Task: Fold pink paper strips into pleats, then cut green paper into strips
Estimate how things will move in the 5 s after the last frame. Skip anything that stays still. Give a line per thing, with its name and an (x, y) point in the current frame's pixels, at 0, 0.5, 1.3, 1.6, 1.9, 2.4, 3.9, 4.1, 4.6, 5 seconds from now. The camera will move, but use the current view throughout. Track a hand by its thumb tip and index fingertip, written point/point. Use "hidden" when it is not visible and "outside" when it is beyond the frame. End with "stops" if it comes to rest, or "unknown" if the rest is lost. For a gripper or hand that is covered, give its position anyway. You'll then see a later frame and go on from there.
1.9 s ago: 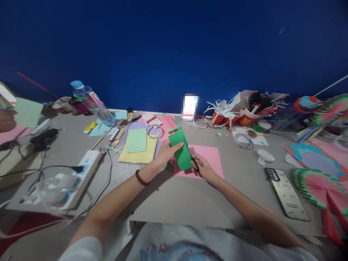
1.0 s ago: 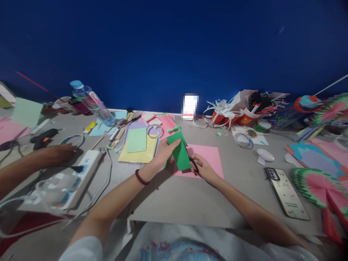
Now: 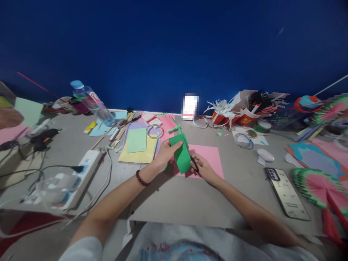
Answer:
dark green paper sheet: (181, 152) (180, 153) (181, 152) (181, 152) (181, 155) (181, 155) (143, 119) (138, 116) (141, 122) (140, 122)
black-handled scissors: (192, 159) (192, 160) (191, 159) (191, 159) (192, 159) (192, 159) (209, 141) (207, 143) stops
left hand: (184, 142)/(182, 144) (184, 142)/(181, 145) (185, 144)/(181, 147) (185, 144)/(181, 147) (185, 145)/(182, 148) (186, 145)/(183, 149) (139, 119)/(138, 117) (134, 119)/(131, 118) (138, 128)/(126, 117) unknown
right hand: (189, 161)/(192, 162) (188, 161)/(192, 162) (189, 161)/(191, 162) (189, 161)/(191, 162) (189, 161)/(191, 162) (188, 161)/(192, 162) (210, 145)/(211, 146) (209, 146)/(210, 147) stops

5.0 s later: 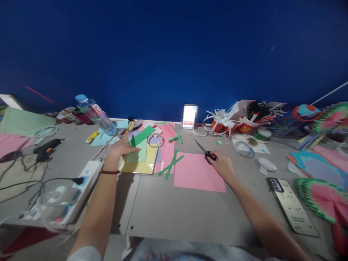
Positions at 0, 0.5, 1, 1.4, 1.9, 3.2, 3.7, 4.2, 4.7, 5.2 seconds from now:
dark green paper sheet: (141, 133) (140, 133) (143, 142) stops
black-handled scissors: (206, 152) (206, 153) (206, 153) (207, 151) (203, 162) hidden (191, 169) stops
light green paper sheet: (135, 150) (131, 149) (119, 150) (145, 133) (184, 156) (171, 142) (175, 145) stops
right hand: (208, 156)/(209, 156) (208, 156)/(209, 157) (208, 157)/(209, 157) (206, 155)/(207, 155) (192, 171)/(200, 166) unknown

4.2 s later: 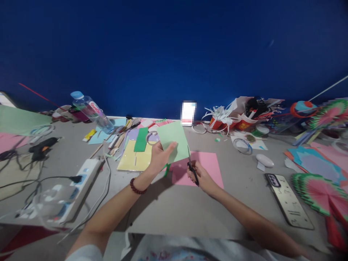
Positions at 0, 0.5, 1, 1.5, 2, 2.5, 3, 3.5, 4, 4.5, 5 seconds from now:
light green paper sheet: (173, 141) (173, 141) (172, 141) (172, 141) (172, 141) (172, 141) (172, 141) (172, 141) (173, 141) (174, 142) (179, 147)
left hand: (175, 142)/(175, 143) (175, 143)/(175, 142) (175, 142)/(174, 142) (175, 142)/(174, 142) (175, 142)/(174, 142) (174, 142)/(173, 141) (174, 142)/(173, 141) (175, 142)/(174, 141) (175, 142)/(174, 142) (176, 143)/(175, 143) (182, 148)/(180, 148)

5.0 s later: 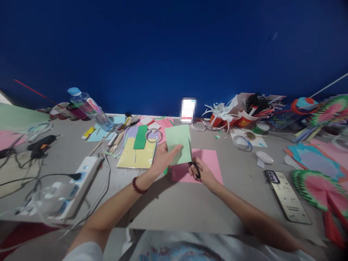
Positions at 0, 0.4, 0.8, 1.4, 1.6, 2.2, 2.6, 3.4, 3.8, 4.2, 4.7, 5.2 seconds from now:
light green paper sheet: (179, 144) (180, 146) (180, 146) (180, 146) (180, 146) (180, 146) (180, 146) (180, 146) (183, 150) (186, 153) stops
left hand: (182, 145)/(180, 145) (184, 147)/(182, 148) (184, 147)/(182, 148) (183, 147)/(181, 148) (184, 147)/(181, 148) (183, 147)/(181, 148) (184, 147)/(181, 147) (185, 147)/(182, 147) (187, 150)/(184, 152) (190, 154)/(187, 155) stops

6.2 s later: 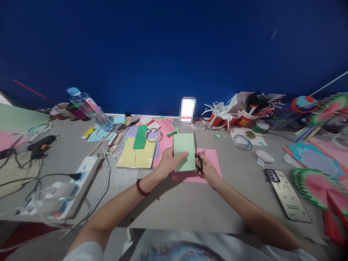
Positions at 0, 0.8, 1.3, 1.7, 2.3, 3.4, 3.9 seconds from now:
black-handled scissors: (197, 157) (189, 164) stops
light green paper sheet: (184, 152) (167, 136) (171, 139) stops
left hand: (189, 152)/(186, 153) (172, 135)/(170, 136) (175, 138)/(174, 138) stops
right hand: (193, 157)/(195, 161) (186, 170)/(189, 169) (186, 168)/(189, 169) (187, 167)/(189, 168) stops

